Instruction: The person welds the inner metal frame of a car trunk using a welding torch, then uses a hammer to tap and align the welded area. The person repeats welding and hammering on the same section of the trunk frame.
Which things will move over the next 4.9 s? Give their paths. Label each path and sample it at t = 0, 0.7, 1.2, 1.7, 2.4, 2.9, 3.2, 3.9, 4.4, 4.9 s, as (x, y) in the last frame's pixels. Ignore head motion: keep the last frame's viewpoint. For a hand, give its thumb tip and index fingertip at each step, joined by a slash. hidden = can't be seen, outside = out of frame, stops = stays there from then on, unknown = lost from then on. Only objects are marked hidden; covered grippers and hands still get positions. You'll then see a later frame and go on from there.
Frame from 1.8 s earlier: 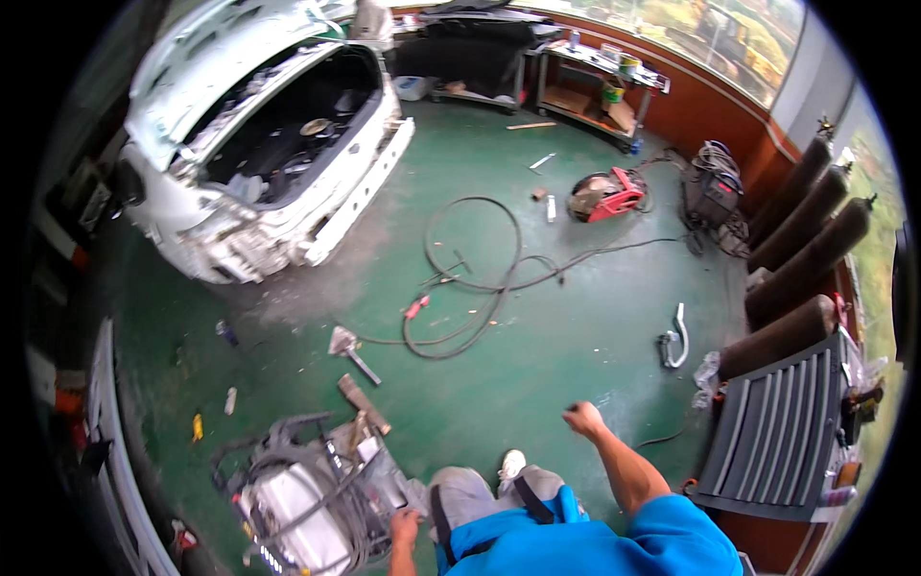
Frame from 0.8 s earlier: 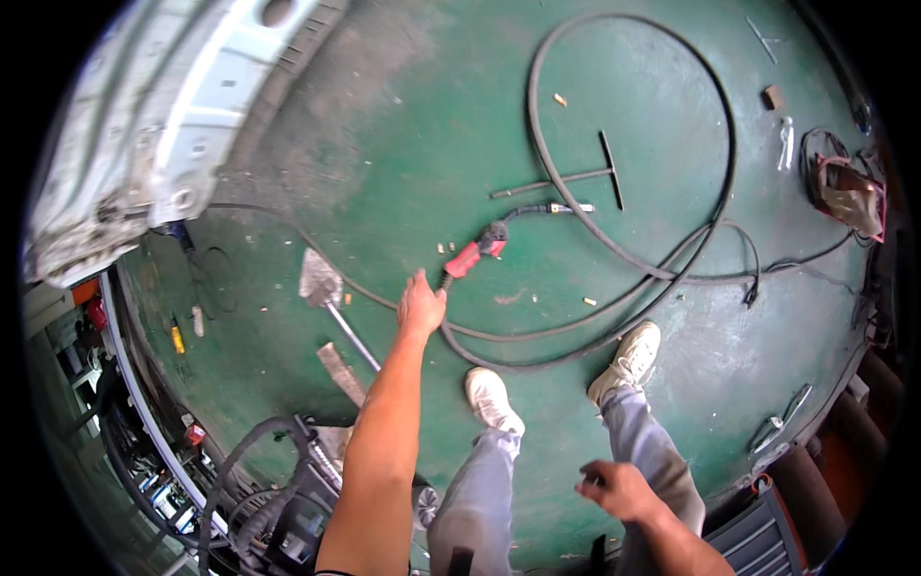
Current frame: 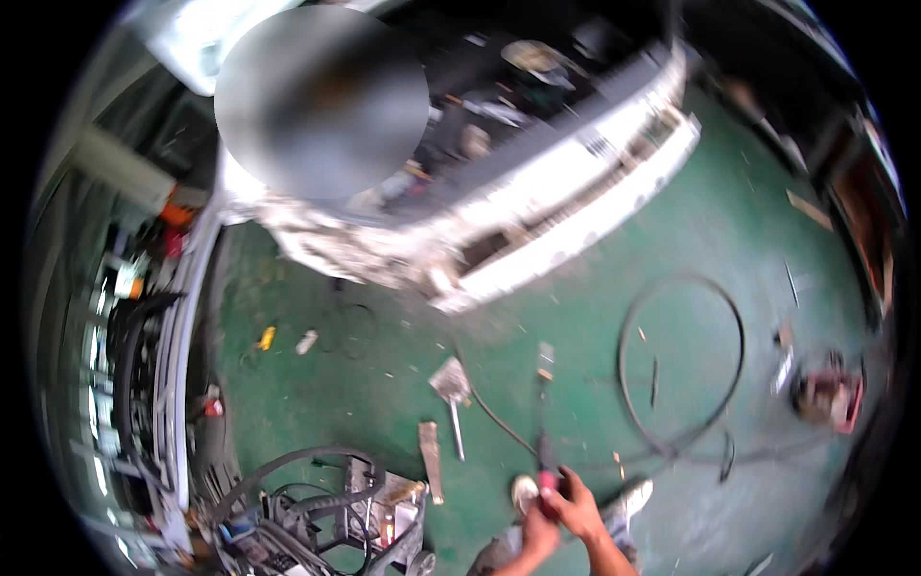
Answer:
welding torch with red handle: (545, 444) (596, 372) (506, 104) (479, 97) (499, 91) stops
steel pry bar with cross handle: hidden (416, 177) (416, 177) (416, 177) (400, 158) (337, 158) (334, 188) (322, 228) (329, 227) (330, 213)
left hand: (584, 520)/(577, 507) (375, 451)/(372, 435) (301, 223)/(300, 213) (245, 171)/(241, 174) (308, 130)/(304, 139) (326, 153)/(340, 155) (319, 162)/(333, 171) (223, 182)/(223, 187) stops
right hand: (552, 491)/(574, 472) (582, 481)/(620, 450) (499, 139)/(532, 135) (471, 129)/(479, 118) (436, 142)/(443, 143) (382, 106)/(398, 103) (361, 144)/(365, 153) (320, 185)/(325, 193) (324, 189)/(326, 192) (314, 179)/(324, 185)

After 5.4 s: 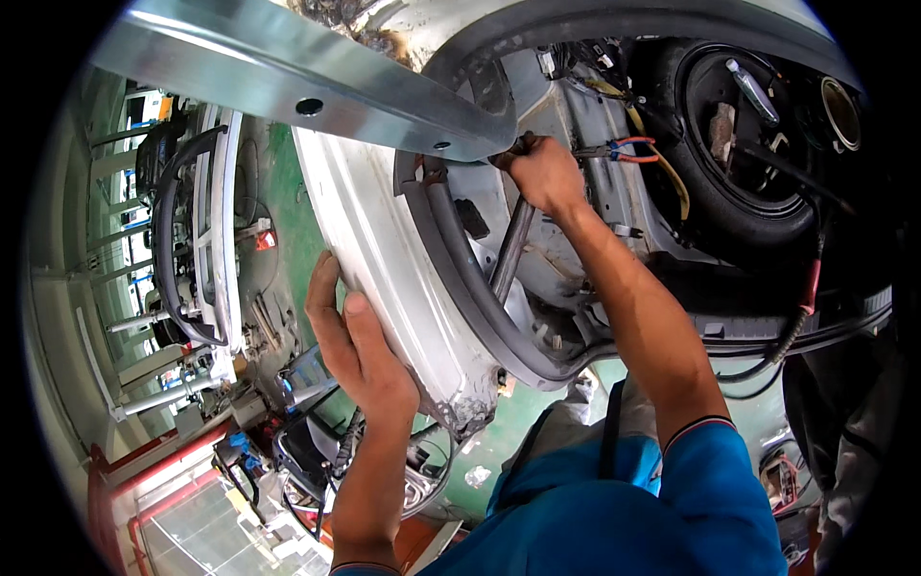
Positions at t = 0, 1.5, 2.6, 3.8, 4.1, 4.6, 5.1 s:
steel pry bar with cross handle: (512, 242) (518, 246) (520, 253) (511, 246) (510, 244) (490, 266) (737, 338)
left hand: (352, 298)/(332, 263) (346, 293)/(327, 243) (339, 289)/(320, 241) (341, 289)/(324, 245) (341, 283)/(324, 246) (325, 297)/(319, 248) (677, 458)/(695, 438)
right hand: (495, 160)/(511, 160) (497, 160)/(515, 160) (518, 159)/(533, 171) (503, 171)/(520, 182) (502, 168)/(514, 178) (496, 169)/(508, 177) (839, 320)/(819, 334)

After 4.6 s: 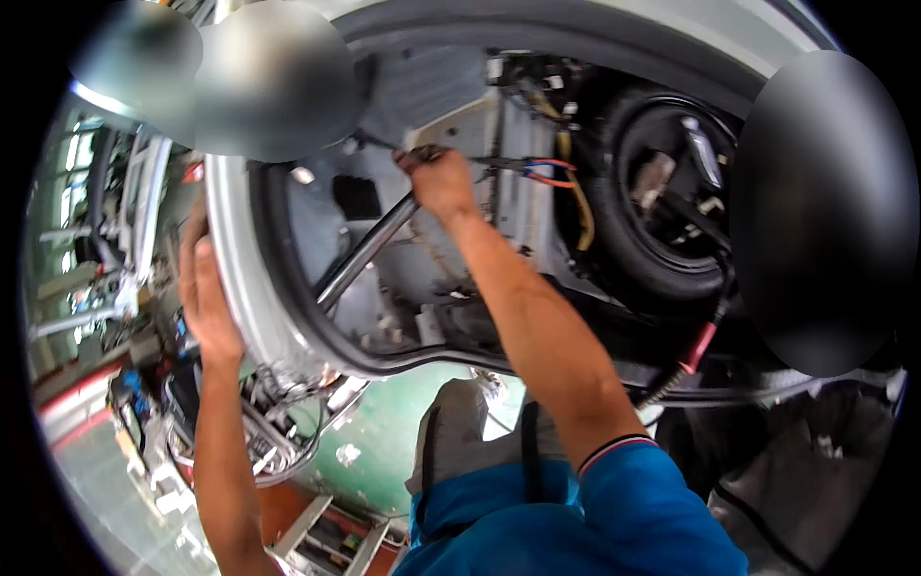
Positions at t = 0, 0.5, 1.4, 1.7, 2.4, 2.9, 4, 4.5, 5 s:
welding torch with red handle: (718, 307) (718, 307) (648, 427) (555, 453) (281, 530) (422, 506) (535, 474) (531, 464) (480, 472)
steel pry bar with cross handle: (370, 246) (587, 366) (710, 458) (742, 506) (704, 419) (486, 226) (377, 213) (386, 206) (405, 174)
left hand: (195, 243)/(207, 195) (493, 477)/(510, 463) (581, 448)/(577, 429) (519, 483)/(502, 475) (316, 534)/(311, 534) (458, 548)/(445, 553) (523, 508)/(506, 505) (518, 499)/(501, 498) (490, 506)/(473, 507)
right hand: (398, 154)/(410, 164) (721, 387)/(695, 394) (789, 458)/(768, 469) (803, 445)/(784, 457) (777, 449)/(758, 458) (621, 177)/(612, 193) (385, 141)/(401, 154) (389, 137)/(398, 152) (408, 136)/(411, 137)

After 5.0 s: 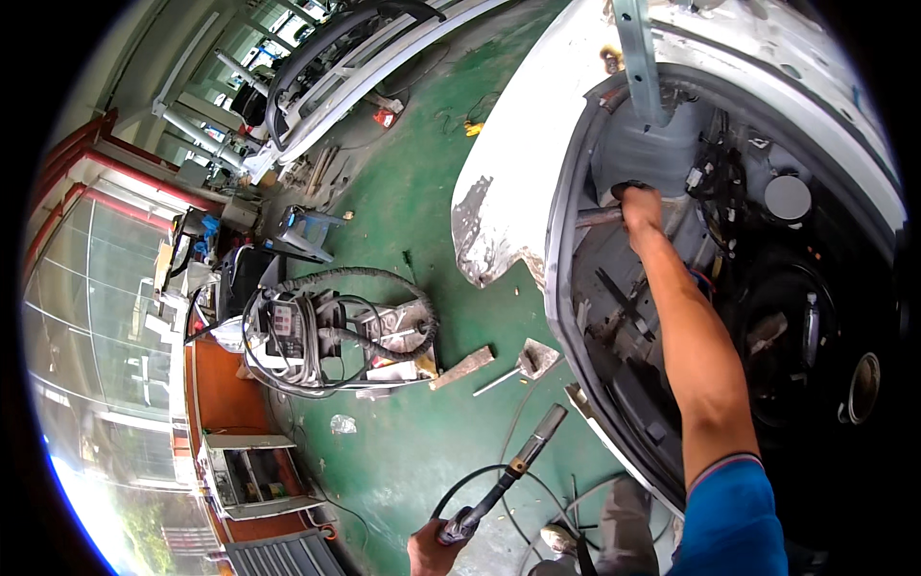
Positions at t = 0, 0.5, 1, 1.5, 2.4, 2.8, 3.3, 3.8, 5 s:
welding torch with red handle: (492, 495) (501, 497) (492, 484) (499, 485) (477, 490) (487, 489) (467, 492) (484, 489) (494, 489)
steel pry bar with cross handle: (599, 216) (595, 228) (605, 225) (592, 224) (586, 239) (591, 224) (565, 238) (572, 230) (594, 246)
left hand: (470, 534)/(453, 526) (475, 528)/(462, 516) (479, 519)/(463, 518) (486, 521)/(469, 523) (476, 530)/(460, 532) (484, 529)/(468, 530) (473, 531)/(457, 530) (482, 527)/(466, 526) (489, 525)/(473, 529)
right hand: (619, 188)/(617, 192) (608, 194)/(611, 197) (612, 193)/(610, 193) (611, 190)/(611, 189) (614, 213)/(613, 218) (611, 195)/(608, 201) (602, 203)/(599, 205) (607, 199)/(600, 202) (630, 221)/(630, 222)

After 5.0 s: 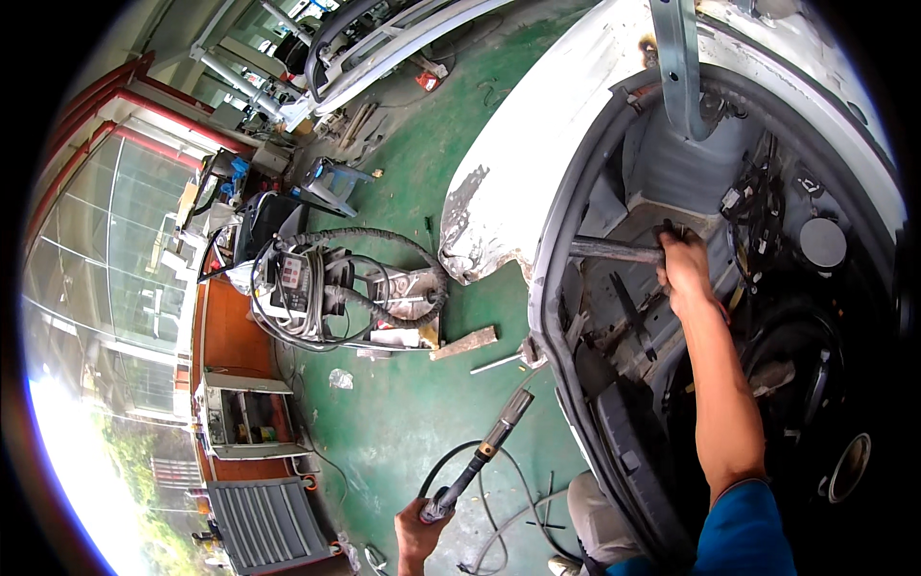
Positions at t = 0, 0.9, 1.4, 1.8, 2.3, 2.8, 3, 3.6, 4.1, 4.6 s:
welding torch with red handle: (466, 475) (476, 474) (460, 466) (459, 462) (435, 462) (487, 462) (445, 438) (482, 453) (474, 402) (493, 387)
steel pry bar with cross handle: (616, 249) (603, 238) (596, 237) (598, 238) (602, 234) (619, 231) (620, 232) (625, 231) (633, 231) (622, 235)
left hand: (453, 511)/(437, 510) (458, 510)/(444, 504) (454, 505)/(438, 501) (452, 505)/(438, 501) (440, 503)/(426, 500) (455, 536)/(428, 522) (442, 540)/(433, 514) (450, 567)/(469, 504) (477, 536)/(471, 497) (510, 517)/(493, 491)
right hand: (659, 231)/(659, 231) (635, 222)/(635, 230) (633, 222)/(633, 228) (632, 225)/(633, 230) (632, 222)/(630, 225) (639, 218)/(635, 219) (637, 217)/(635, 221) (640, 216)/(637, 216) (643, 217)/(641, 215) (641, 237)/(642, 191)

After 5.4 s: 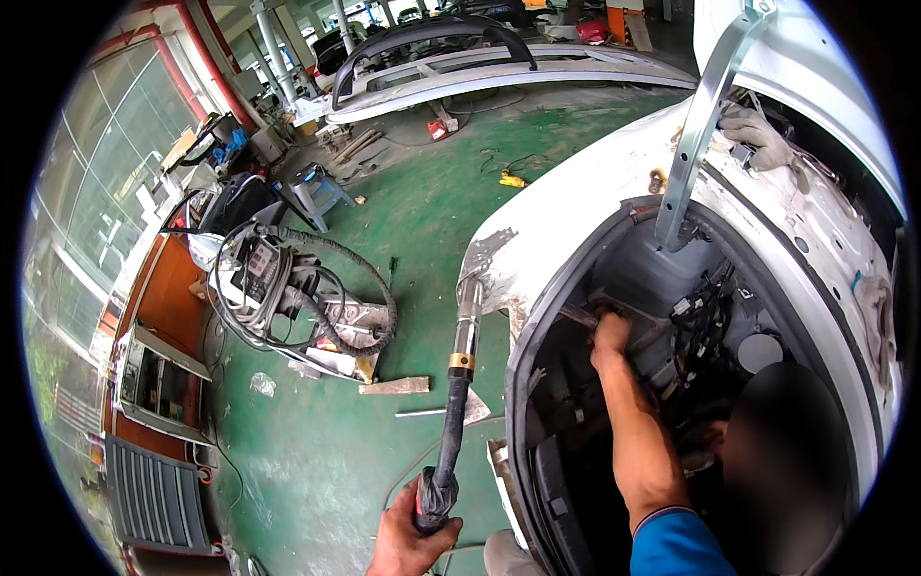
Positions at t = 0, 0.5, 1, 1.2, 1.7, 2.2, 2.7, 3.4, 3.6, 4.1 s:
welding torch with red handle: (456, 402) (439, 403) (439, 401) (441, 401) (436, 396) (444, 393) (422, 429) (429, 409) (429, 405) (416, 413)
left hand: (462, 522)/(443, 495) (451, 518)/(429, 507) (448, 518)/(426, 506) (449, 516)/(428, 505) (441, 519)/(425, 505) (443, 522)/(429, 500) (423, 543)/(392, 486) (434, 524)/(411, 480) (435, 520)/(415, 481) (428, 523)/(409, 506)

